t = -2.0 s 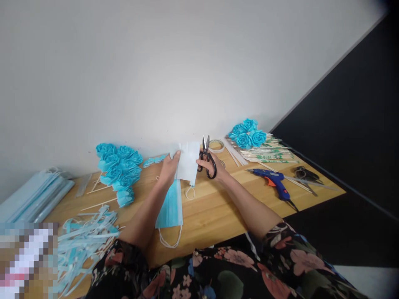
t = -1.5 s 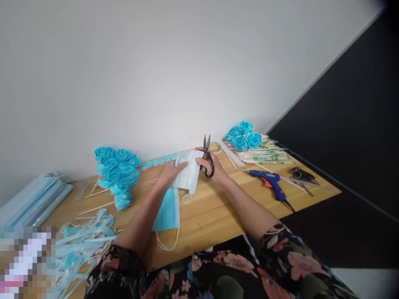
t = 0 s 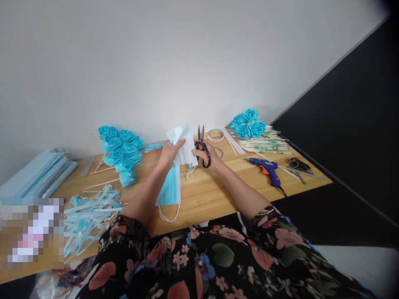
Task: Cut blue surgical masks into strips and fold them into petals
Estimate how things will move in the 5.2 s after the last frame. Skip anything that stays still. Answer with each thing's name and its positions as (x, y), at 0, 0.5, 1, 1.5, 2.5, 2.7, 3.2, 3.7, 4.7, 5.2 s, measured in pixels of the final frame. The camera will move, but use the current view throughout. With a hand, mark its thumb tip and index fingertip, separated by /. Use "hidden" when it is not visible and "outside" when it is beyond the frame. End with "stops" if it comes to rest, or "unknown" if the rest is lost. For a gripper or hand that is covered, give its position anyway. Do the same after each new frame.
black-handled scissors: (201, 145) (202, 145) (201, 145) (205, 142) (197, 151) stops
blue and white surgical mask: (183, 145) (178, 139) (173, 136) (164, 127) (172, 128) stops
left hand: (187, 138)/(183, 139) (184, 138)/(182, 139) (178, 135)/(177, 136) (171, 127)/(169, 129) (177, 126)/(174, 128) stops
right hand: (191, 151)/(191, 142) (192, 148)/(191, 140) (192, 150)/(192, 141) (198, 140)/(194, 138) (190, 149)/(182, 149) (189, 149)/(183, 149) (190, 149)/(183, 149) (190, 148)/(183, 149) (190, 148)/(184, 152) (189, 148)/(185, 153)

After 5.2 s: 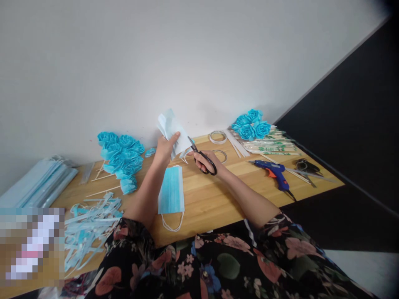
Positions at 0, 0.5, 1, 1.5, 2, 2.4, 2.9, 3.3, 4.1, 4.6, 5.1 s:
blue and white surgical mask: (174, 132) (174, 133) (177, 134) (181, 136) (179, 135) (179, 135) (179, 135) (179, 136) (181, 136) (183, 137) (185, 138)
left hand: (181, 132)/(178, 132) (180, 131)/(178, 132) (183, 132)/(179, 134) (187, 135)/(184, 138) (185, 133)/(182, 136) (185, 134)/(182, 136) (185, 134)/(182, 136) (186, 136)/(182, 137) (189, 137)/(185, 138) (191, 139)/(187, 141) (193, 140)/(189, 141)
right hand: (192, 152)/(187, 158) (192, 153)/(187, 157) (195, 153)/(192, 158) (195, 151)/(194, 157) (193, 153)/(195, 158) (193, 152)/(193, 158) (193, 152)/(196, 160) (193, 152)/(194, 160) (194, 152)/(191, 141) stops

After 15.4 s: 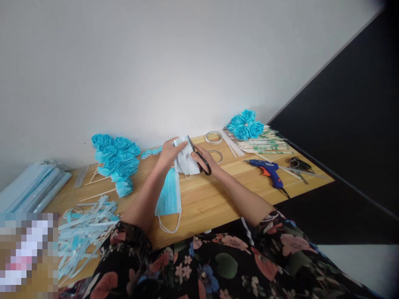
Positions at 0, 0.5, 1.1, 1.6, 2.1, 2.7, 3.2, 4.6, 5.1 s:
black-handled scissors: (198, 154) (198, 154) (198, 153) (197, 153) (197, 153) (198, 153) (201, 151) (211, 145) (208, 146)
blue and white surgical mask: (186, 157) (186, 157) (186, 157) (185, 157) (185, 157) (185, 158) (183, 158) (205, 195) (205, 195)
right hand: (190, 152)/(186, 145) (190, 152)/(186, 145) (189, 153)/(186, 145) (190, 153)/(186, 146) (190, 153)/(186, 145) (190, 152)/(187, 146) (195, 145)/(189, 150) (210, 138)/(194, 135) (204, 139)/(193, 140)

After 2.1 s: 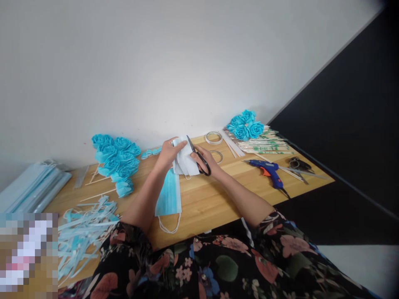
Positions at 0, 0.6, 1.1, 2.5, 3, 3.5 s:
black-handled scissors: (197, 154) (198, 154) (201, 151) (211, 145) (208, 147) (219, 140)
blue and white surgical mask: (185, 157) (185, 159) (182, 158) (205, 195) stops
right hand: (190, 153)/(186, 146) (190, 152)/(187, 146) (195, 146)/(189, 150) (209, 138)/(194, 135) (203, 139)/(193, 140) (217, 129)/(209, 129)

